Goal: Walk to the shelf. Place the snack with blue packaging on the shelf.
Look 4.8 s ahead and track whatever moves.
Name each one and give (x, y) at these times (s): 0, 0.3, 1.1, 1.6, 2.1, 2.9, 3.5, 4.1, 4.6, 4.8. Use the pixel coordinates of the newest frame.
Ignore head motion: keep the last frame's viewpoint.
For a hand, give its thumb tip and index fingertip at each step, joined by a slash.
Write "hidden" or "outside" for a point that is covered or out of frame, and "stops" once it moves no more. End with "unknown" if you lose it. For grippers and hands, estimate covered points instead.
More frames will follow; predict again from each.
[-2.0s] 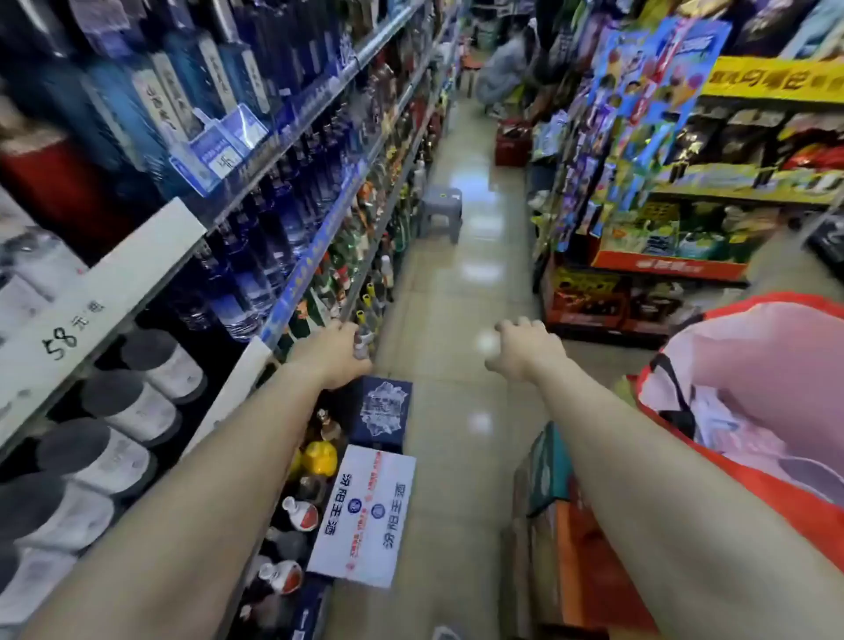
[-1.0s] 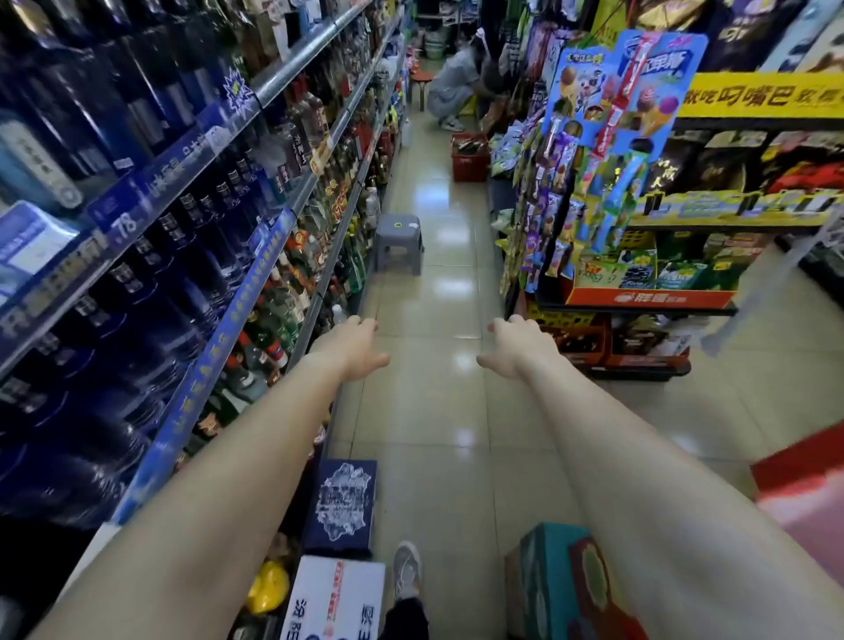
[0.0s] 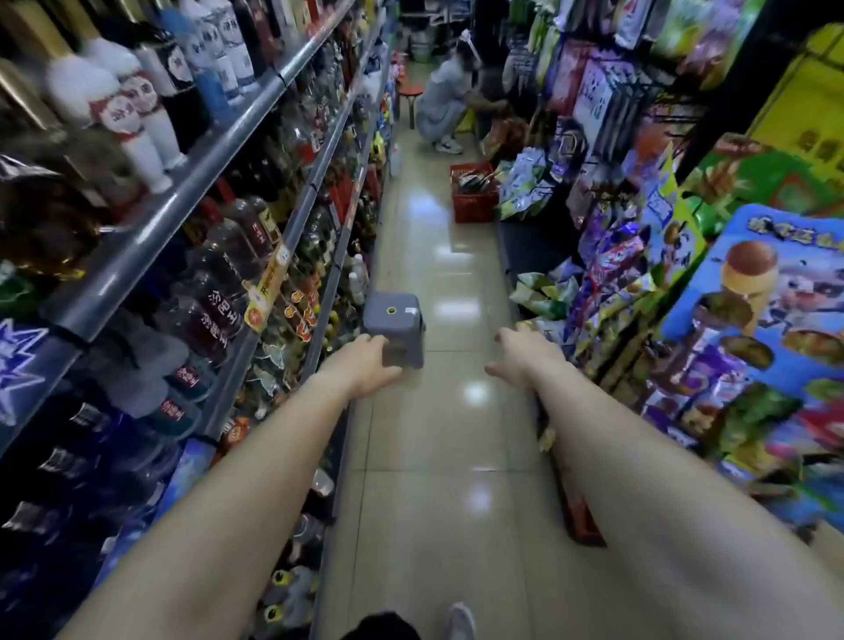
left hand: (401, 368)/(388, 345) (396, 287)/(384, 273) (427, 162)/(421, 157) (448, 119)/(441, 117) (456, 92)/(452, 92) (493, 90)/(495, 92) (511, 111)/(527, 114) (524, 163)/(541, 167) (536, 269)/(550, 268) (527, 272)/(541, 271)
right hand: (488, 367)/(501, 343) (465, 281)/(475, 266) (472, 160)/(479, 158) (486, 123)/(493, 123) (485, 97)/(492, 99) (510, 95)/(520, 100) (513, 121)/(521, 131) (521, 176)/(531, 189) (539, 286)/(553, 293) (529, 291)/(545, 297)

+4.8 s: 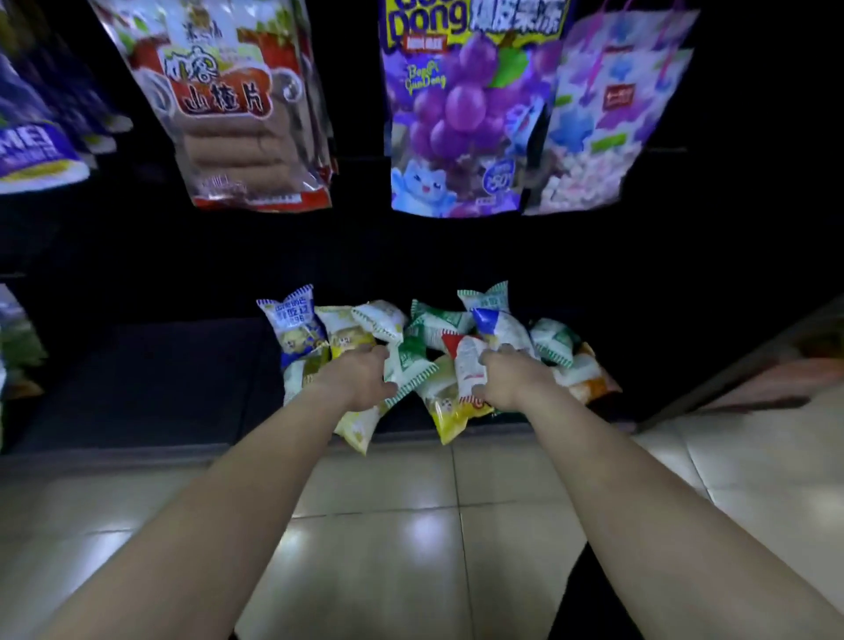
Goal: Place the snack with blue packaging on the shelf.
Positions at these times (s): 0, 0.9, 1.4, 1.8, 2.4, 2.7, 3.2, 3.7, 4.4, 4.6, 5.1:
blue and white snack bag: (501, 330) (501, 330) (494, 338) (523, 314) (509, 342) (511, 344) (532, 347) (584, 338) (586, 293) (589, 292) (586, 285)
left hand: (397, 384)/(385, 347) (494, 358)/(487, 321) (472, 361)/(465, 328) (472, 332)/(458, 299) (520, 346)/(510, 316) (516, 345)/(507, 320) (533, 337)/(530, 307) (590, 336)/(580, 302) (581, 289)/(576, 269) (579, 284)/(582, 262) (528, 342)/(522, 324)
right hand: (473, 387)/(482, 354) (543, 381)/(556, 353) (498, 372)/(509, 343) (554, 286)/(559, 289) (517, 302)/(525, 303) (535, 348)/(538, 312) (550, 339)/(550, 311) (633, 341)/(648, 305) (597, 347)/(599, 339) (594, 354)/(595, 347) (565, 364)/(572, 353)

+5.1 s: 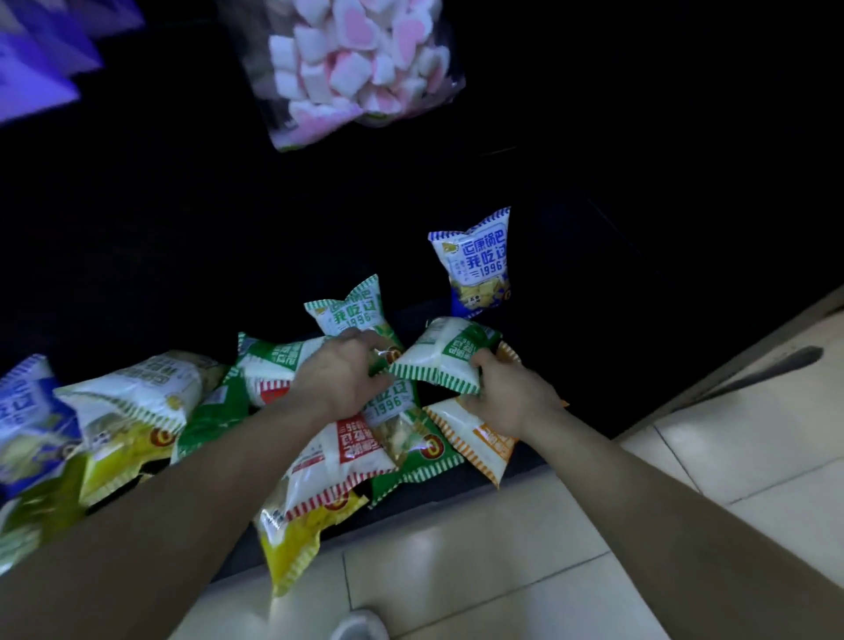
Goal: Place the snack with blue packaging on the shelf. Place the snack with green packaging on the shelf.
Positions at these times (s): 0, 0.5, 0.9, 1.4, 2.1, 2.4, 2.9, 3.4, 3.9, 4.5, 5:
green and white snack bag: (446, 354) (454, 328) (450, 334) (461, 344) (510, 299) (506, 293) stops
orange and white snack bag: (477, 429) (477, 429) (477, 429) (477, 429) (477, 429) (477, 429) (471, 388) (481, 372) (475, 392) (465, 407) (503, 395)
left hand: (394, 374)/(385, 343) (375, 364)/(367, 342) (402, 355)/(380, 314) (440, 360)/(441, 308) (502, 297)/(484, 256) (476, 314)/(469, 261) (427, 395)/(411, 348) (422, 391)/(400, 322) (424, 402)/(399, 337) (421, 410)/(399, 346) (492, 432)/(482, 364)
right hand: (463, 395)/(473, 370) (493, 301)/(497, 305) (491, 314)/(495, 319) (503, 340)/(516, 320) (535, 405)/(548, 387) (527, 440)/(544, 380) (530, 435)/(520, 394) (536, 355)/(534, 348) (517, 398)/(529, 381) (447, 413)/(485, 374) (513, 433)/(521, 368)

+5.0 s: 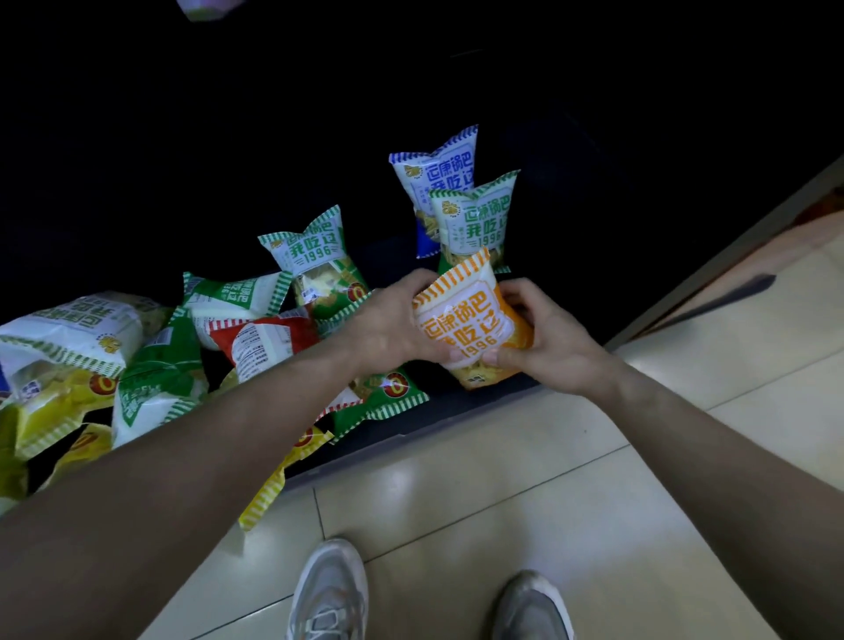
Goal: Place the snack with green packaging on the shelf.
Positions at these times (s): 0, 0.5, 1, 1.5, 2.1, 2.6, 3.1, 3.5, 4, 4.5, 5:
orange and white snack bag: (471, 323) (499, 278) (507, 268) (502, 255) stops
green and white snack bag: (377, 391) (377, 391) (377, 391) (377, 391) (389, 317) (390, 333) (454, 328) (532, 323) (542, 326) (524, 335) (524, 335)
red and white snack bag: (280, 358) (280, 358) (280, 358) (280, 358) (280, 358) (280, 358) (280, 358) (280, 358) (280, 358) (280, 358) (279, 398)
left hand: (458, 358)/(448, 291) (508, 292)/(485, 237) (495, 277)/(473, 202) (311, 356)/(282, 303) (325, 354)/(302, 307) (370, 336)/(348, 265) (455, 339)/(420, 268) (527, 335)/(511, 275) (531, 338)/(520, 272) (362, 342)/(337, 239) (199, 449)/(183, 379)
right hand: (480, 359)/(489, 295) (507, 382)/(527, 329) (495, 374)/(508, 329) (369, 364)/(405, 337) (402, 352)/(428, 306) (414, 364)/(422, 304) (494, 360)/(508, 317) (551, 384)/(570, 336) (548, 393)/(557, 351) (489, 327)/(502, 259) (293, 418)/(319, 363)

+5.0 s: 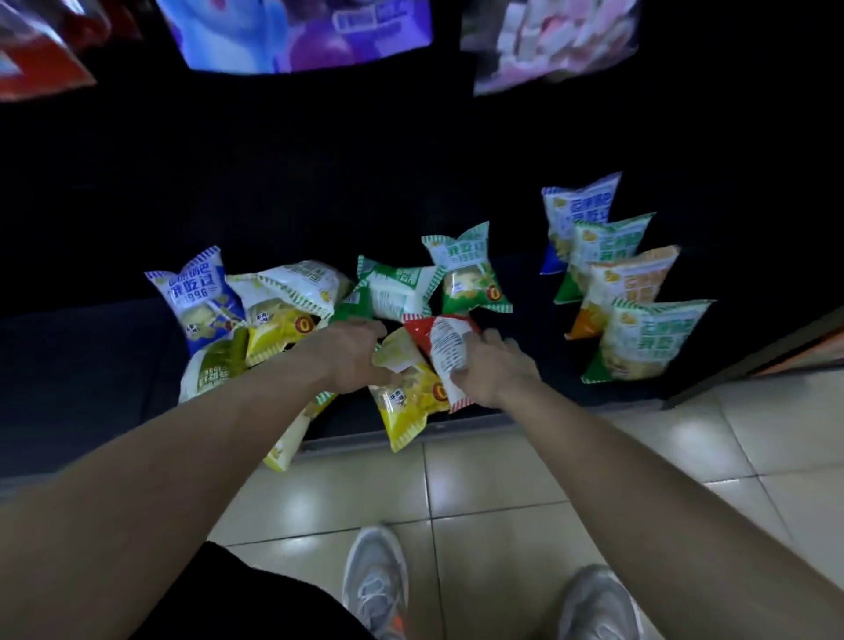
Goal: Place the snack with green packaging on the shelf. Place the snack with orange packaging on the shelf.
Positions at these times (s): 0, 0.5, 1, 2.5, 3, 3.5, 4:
red and white snack bag: (450, 354) (457, 344) (486, 336) (546, 311) (535, 369) (533, 309) (540, 248)
left hand: (399, 373)/(384, 327) (400, 358)/(385, 319) (433, 352)/(417, 314) (507, 346)/(493, 304) (515, 383)/(517, 306) (523, 324)/(494, 252) (537, 255)/(506, 218)
right hand: (450, 372)/(469, 338) (469, 376)/(482, 334) (486, 350)/(510, 325) (566, 341)/(578, 281) (541, 383)/(531, 312) (596, 328)/(617, 271) (590, 287)/(591, 270)

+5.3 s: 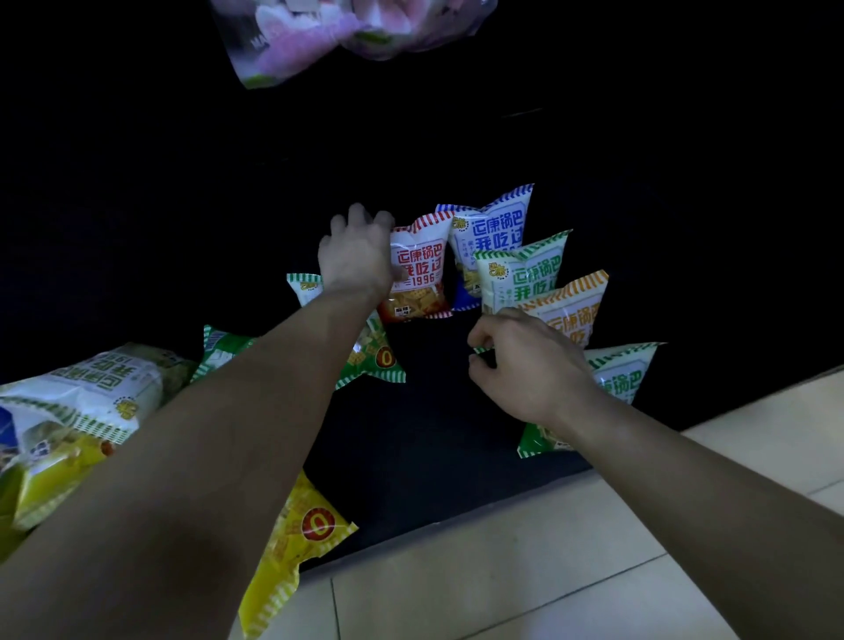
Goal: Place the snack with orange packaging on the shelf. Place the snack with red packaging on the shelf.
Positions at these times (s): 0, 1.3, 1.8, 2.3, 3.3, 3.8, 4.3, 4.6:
green and white snack bag: (359, 339) (311, 332) (307, 310) hidden (397, 403) (433, 322) (434, 324) (418, 351)
left hand: (403, 275)/(382, 221) (262, 373)/(234, 331) (237, 363)/(206, 310) (172, 497)/(157, 359) (396, 407)/(363, 310) (415, 335)/(405, 271) (416, 322)/(385, 252) (289, 421)/(270, 319)
right hand: (469, 351)/(468, 334) (321, 367)/(372, 328) (339, 369)/(375, 298) outside/(439, 457) (528, 427)/(538, 338) (540, 376)/(543, 333) (522, 384)/(527, 335) (434, 416)/(446, 342)

